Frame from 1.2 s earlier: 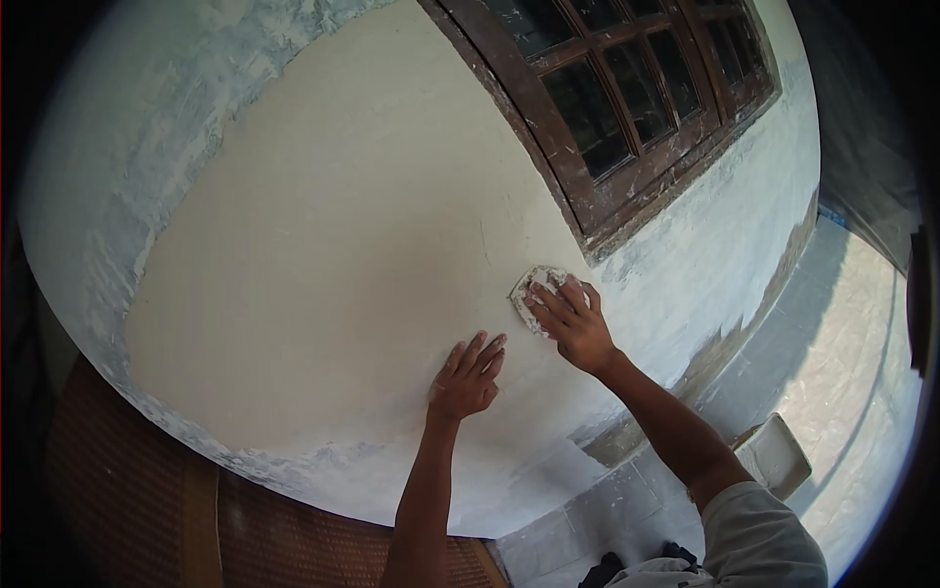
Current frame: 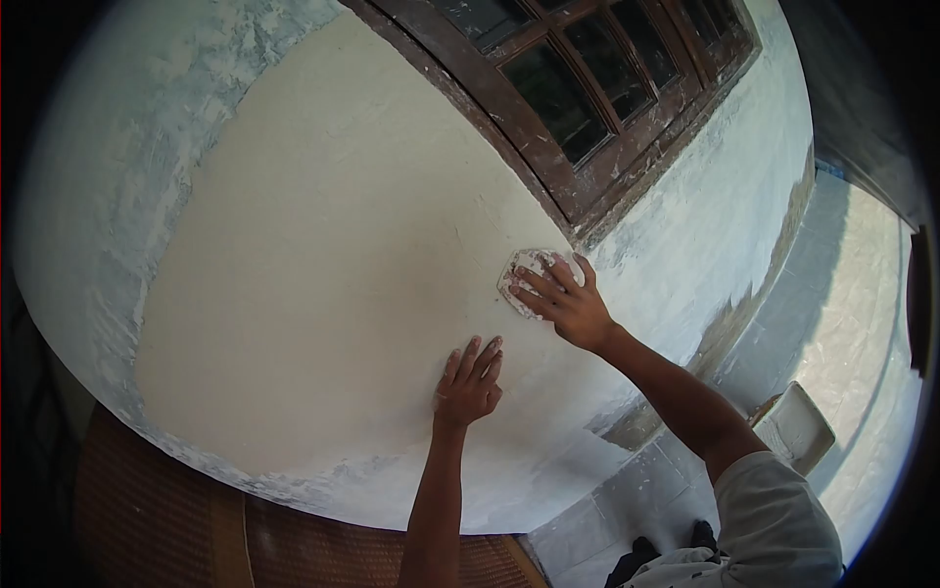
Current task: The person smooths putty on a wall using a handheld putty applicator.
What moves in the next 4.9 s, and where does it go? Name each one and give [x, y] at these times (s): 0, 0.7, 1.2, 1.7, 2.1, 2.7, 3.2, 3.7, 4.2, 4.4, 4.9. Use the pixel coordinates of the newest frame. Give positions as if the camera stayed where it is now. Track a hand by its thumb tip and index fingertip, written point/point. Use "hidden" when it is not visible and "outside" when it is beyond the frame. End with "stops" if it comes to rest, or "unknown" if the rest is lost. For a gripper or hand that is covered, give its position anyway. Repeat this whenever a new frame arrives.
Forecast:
putty-covered pink applicator: [535, 282] [498, 230] [510, 298] [483, 339] [500, 267] [519, 246] [492, 236] [492, 253] [541, 258] [535, 246] [494, 243]
right hand: [543, 305]/[513, 288] [513, 265]/[479, 234] [513, 323]/[492, 295] [485, 371]/[471, 331] [492, 297]/[483, 256] [518, 286]/[495, 247] [514, 274]/[474, 254] [514, 279]/[470, 273] [563, 282]/[532, 284] [551, 277]/[518, 274] [516, 270]/[474, 262]

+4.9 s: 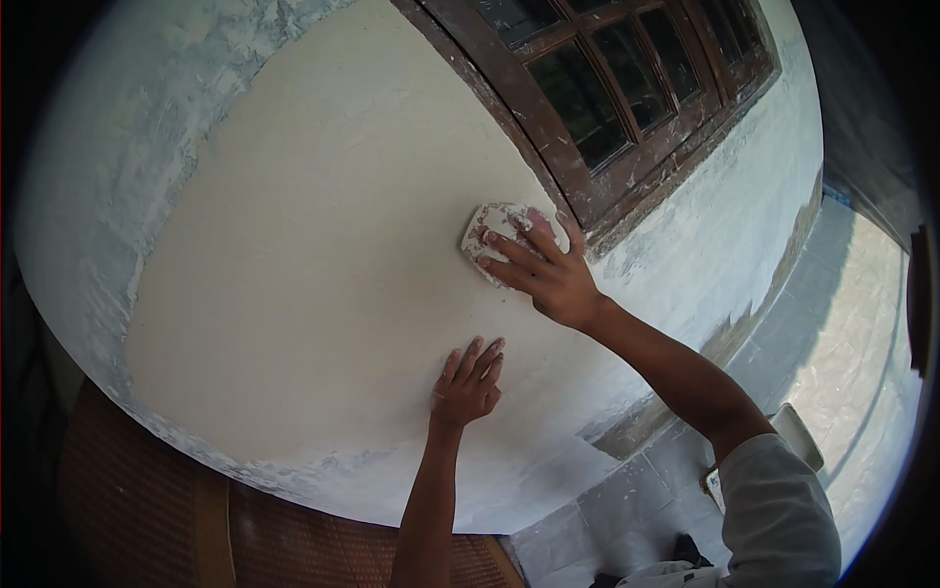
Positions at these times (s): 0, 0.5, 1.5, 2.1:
putty-covered pink applicator: [507, 243] [516, 259] [681, 451] [761, 522]
left hand: [490, 379]/[494, 358] [490, 381]/[496, 357] [610, 453]/[625, 426] [725, 534]/[746, 507]
right hand: [526, 272]/[485, 261] [523, 290]/[489, 266] [687, 451]/[687, 434] [767, 524]/[766, 514]

